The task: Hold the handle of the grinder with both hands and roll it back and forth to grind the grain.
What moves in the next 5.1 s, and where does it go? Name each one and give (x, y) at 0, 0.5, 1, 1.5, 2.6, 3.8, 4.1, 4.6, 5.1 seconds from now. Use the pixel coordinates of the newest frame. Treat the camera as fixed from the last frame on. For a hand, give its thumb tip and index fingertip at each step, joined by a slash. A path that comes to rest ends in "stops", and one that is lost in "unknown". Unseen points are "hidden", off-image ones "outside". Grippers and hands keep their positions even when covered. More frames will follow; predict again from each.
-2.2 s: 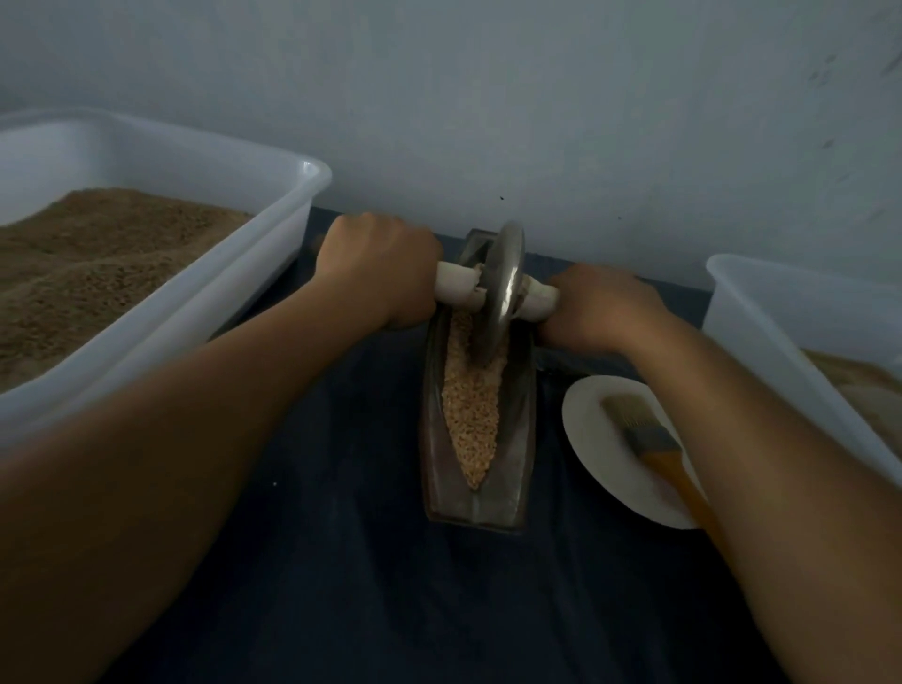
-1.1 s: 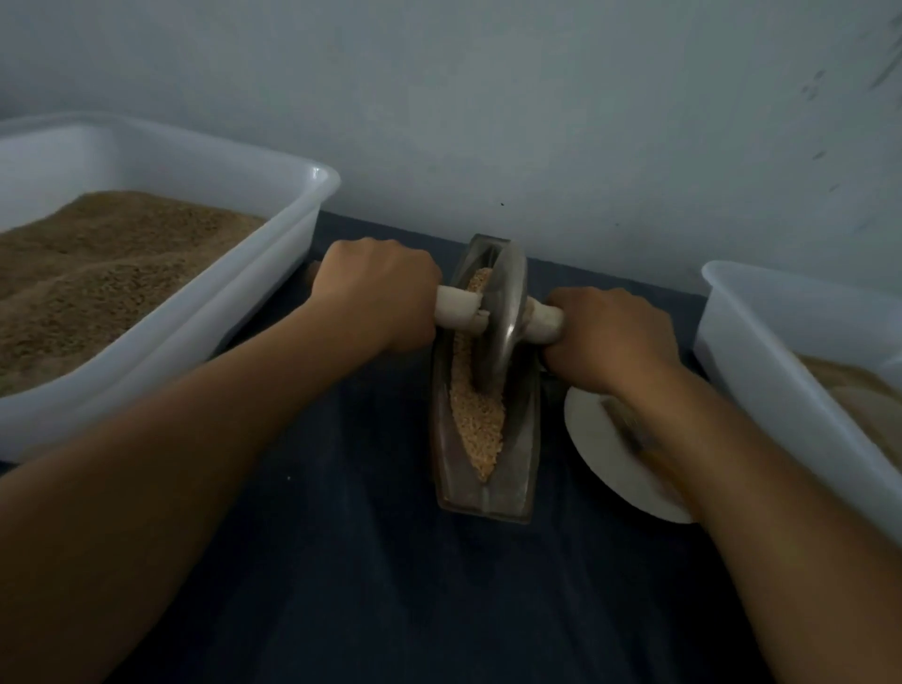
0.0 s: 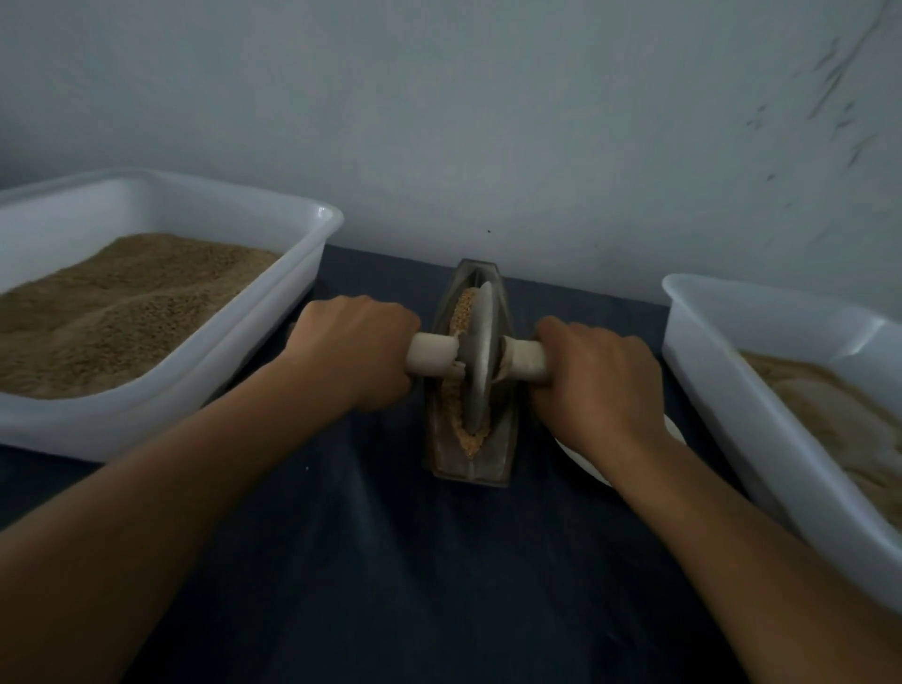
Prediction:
metal grinding wheel with handles: (481, 358) (484, 328) (485, 320) (479, 357) (483, 311) (483, 339) (483, 319) (486, 308) (483, 335)
left hand: (416, 372)/(407, 348) (416, 337)/(410, 320) (424, 326)/(416, 309) (422, 371)/(403, 353) (423, 316)/(418, 302) (412, 344)/(409, 325) (418, 327)/(413, 311) (423, 309)/(422, 297) (417, 345)/(413, 323)
right hand: (541, 381)/(556, 369) (521, 347)/(529, 334) (517, 347)/(530, 343) (539, 372)/(554, 364) (519, 343)/(531, 341) (523, 355)/(533, 341) (521, 344)/(532, 338) (521, 346)/(533, 340) (525, 352)/(535, 341)

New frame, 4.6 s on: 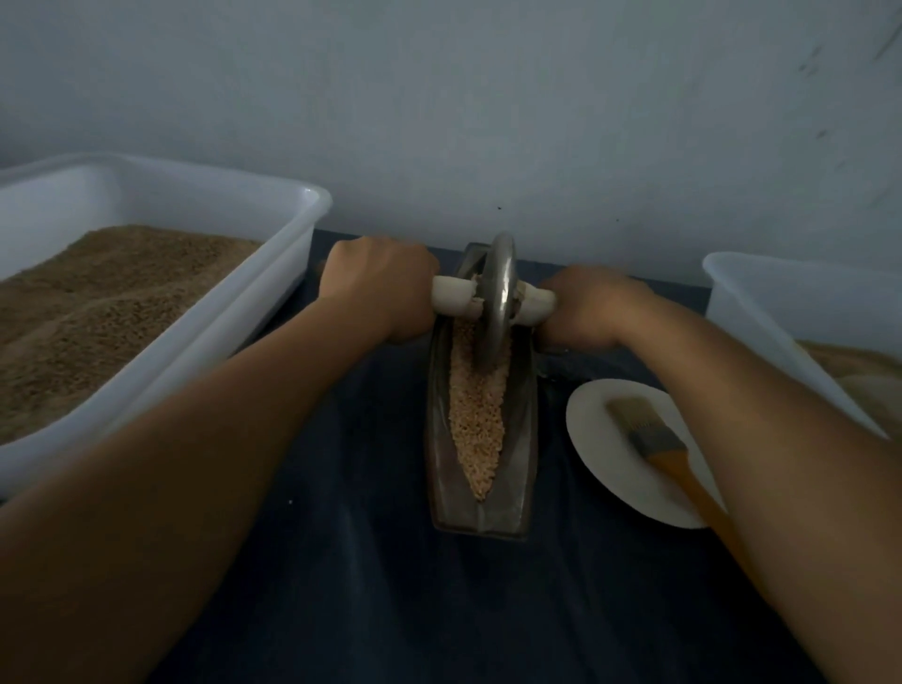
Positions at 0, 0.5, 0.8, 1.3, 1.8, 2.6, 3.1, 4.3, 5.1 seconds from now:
metal grinding wheel with handles: (496, 300) (494, 333) (487, 357) (495, 335) (500, 298) (494, 348) (496, 341) (494, 347) (494, 313)
left hand: (424, 304)/(423, 290) (418, 347)/(412, 322) (418, 376)/(403, 352) (419, 346)/(411, 324) (424, 300)/(418, 280) (413, 368)/(407, 335) (417, 353)/(410, 328) (418, 362)/(412, 331) (422, 322)/(419, 301)
right hand: (538, 342)/(551, 335) (542, 351)/(554, 339) (549, 374)/(567, 362) (542, 351)/(555, 341) (535, 327)/(546, 319) (549, 367)/(560, 353) (544, 359)/(555, 348) (540, 366)/(555, 346) (536, 343)/(546, 326)

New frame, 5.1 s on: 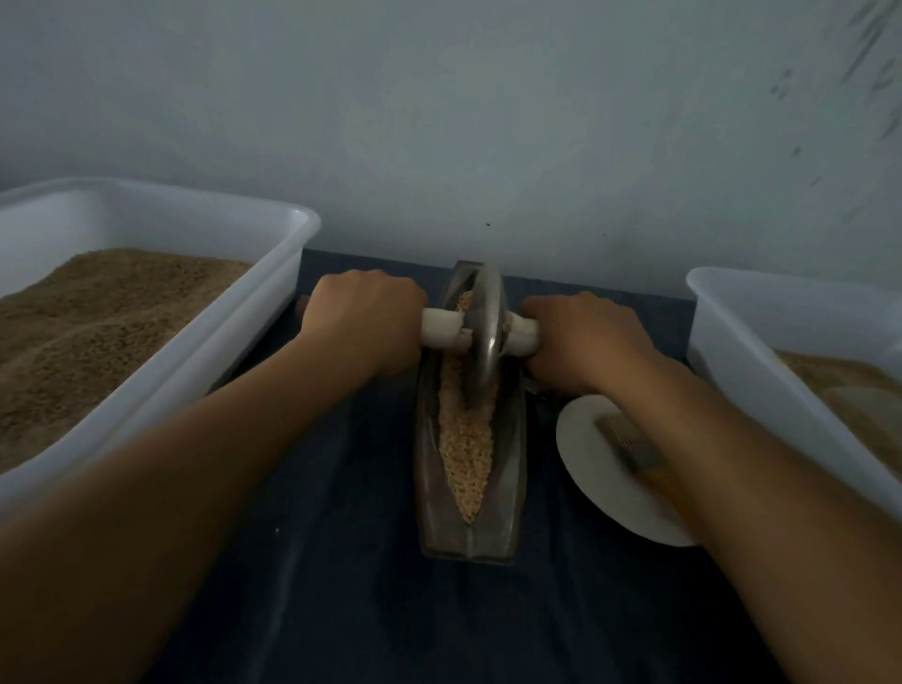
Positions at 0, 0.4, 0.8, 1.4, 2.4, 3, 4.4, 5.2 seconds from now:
metal grinding wheel with handles: (483, 331) (483, 325) (481, 359) (482, 365) (482, 334) (478, 383) (480, 376) (484, 331)
left hand: (411, 342)/(408, 321) (415, 329)/(412, 313) (404, 377)/(401, 347) (403, 375)/(405, 350) (411, 349)/(406, 324) (395, 399)/(390, 372) (413, 398)/(395, 368) (412, 336)/(410, 314)
right hand: (525, 360)/(535, 344) (521, 346)/(534, 345) (535, 372)/(545, 361) (536, 378)/(541, 363) (525, 348)/(527, 324) (542, 399)/(553, 378) (536, 391)/(548, 372) (527, 362)/(528, 341)

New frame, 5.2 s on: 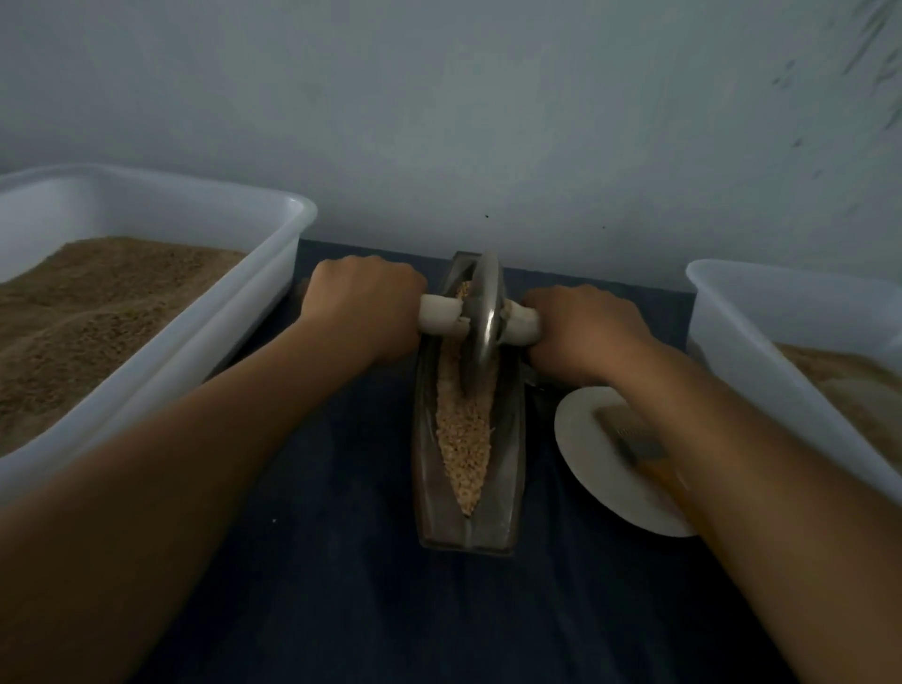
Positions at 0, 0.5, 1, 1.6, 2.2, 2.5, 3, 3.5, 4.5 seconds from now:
metal grinding wheel with handles: (482, 322) (481, 331) (485, 380) (481, 322) (481, 343) (477, 376) (480, 342) (483, 315) (482, 363)
left hand: (410, 326)/(408, 304) (408, 343)/(404, 316) (404, 392)/(394, 357) (409, 333)/(405, 312) (405, 364)/(398, 330) (406, 401)/(391, 367) (404, 356)/(396, 330) (410, 324)/(407, 302) (402, 384)/(395, 352)
right hand: (525, 353)/(527, 332) (522, 357)/(526, 339) (532, 401)/(545, 376) (524, 349)/(530, 334) (526, 362)/(528, 340) (531, 391)/(542, 370) (526, 358)/(531, 339) (521, 339)/(529, 330) (532, 377)/(540, 356)

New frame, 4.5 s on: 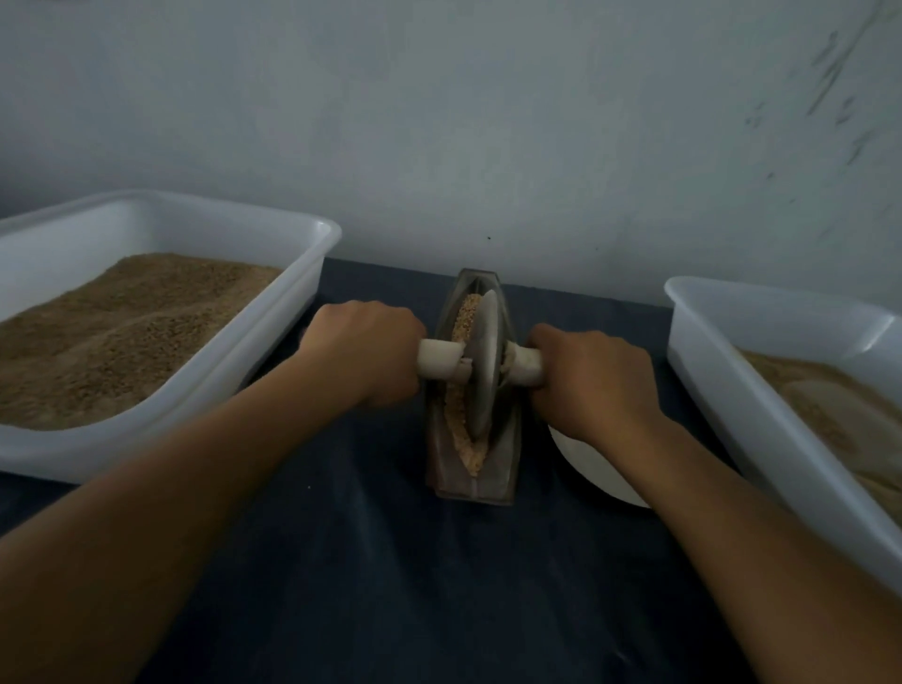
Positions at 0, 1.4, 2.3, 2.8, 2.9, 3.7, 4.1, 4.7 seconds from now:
metal grinding wheel with handles: (485, 362) (482, 373) (482, 332) (480, 364) (482, 367) (485, 327) (483, 327) (482, 354)
left hand: (416, 380)/(409, 353) (423, 391)/(404, 363) (422, 342)/(419, 323) (417, 382)/(408, 361) (417, 383)/(409, 362) (423, 337)/(419, 319) (421, 335)/(416, 320) (416, 375)/(411, 345)
right hand: (528, 375)/(535, 356) (527, 388)/(539, 372) (522, 354)/(522, 343) (528, 375)/(537, 363) (530, 378)/(542, 370) (520, 358)/(523, 346) (518, 353)/(531, 349) (528, 365)/(533, 354)

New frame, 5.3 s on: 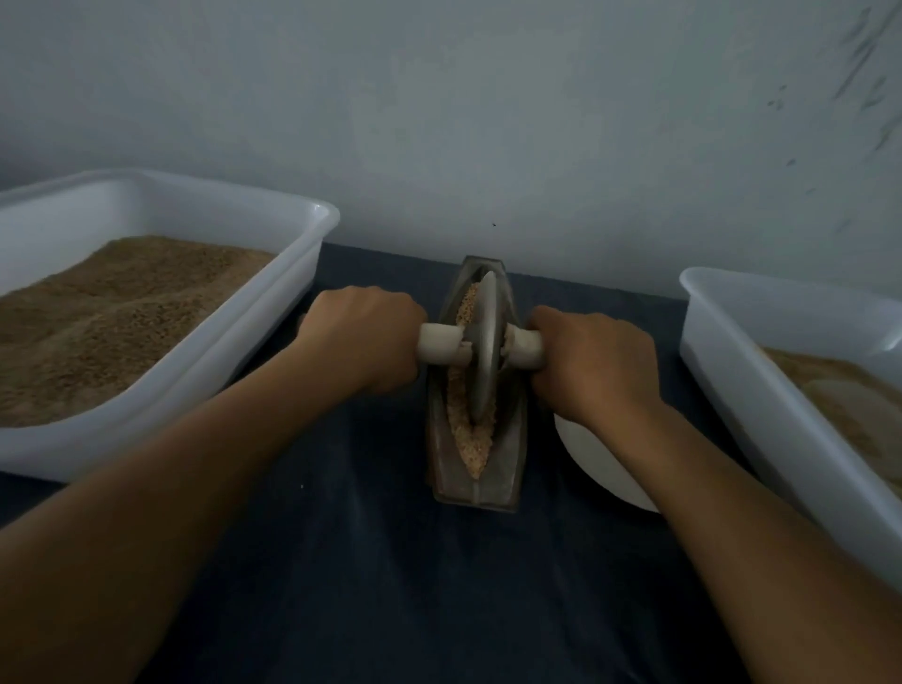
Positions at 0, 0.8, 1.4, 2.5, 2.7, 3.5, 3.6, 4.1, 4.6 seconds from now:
metal grinding wheel with handles: (483, 347) (493, 312) (488, 347) (490, 315) (489, 320) (482, 357) (481, 351) (489, 316) (488, 340)
left hand: (412, 365)/(410, 340) (427, 317)/(421, 301) (419, 358)/(413, 335) (427, 321)/(424, 300) (425, 327)/(423, 307) (416, 366)/(410, 343) (414, 358)/(409, 341) (425, 324)/(419, 305) (420, 345)/(417, 324)
right hand: (533, 355)/(537, 340) (524, 350)/(538, 342) (535, 362)/(544, 351) (528, 334)/(529, 310) (525, 337)/(534, 311) (543, 364)/(547, 348) (537, 356)/(538, 341) (526, 333)/(521, 311) (530, 352)/(534, 337)

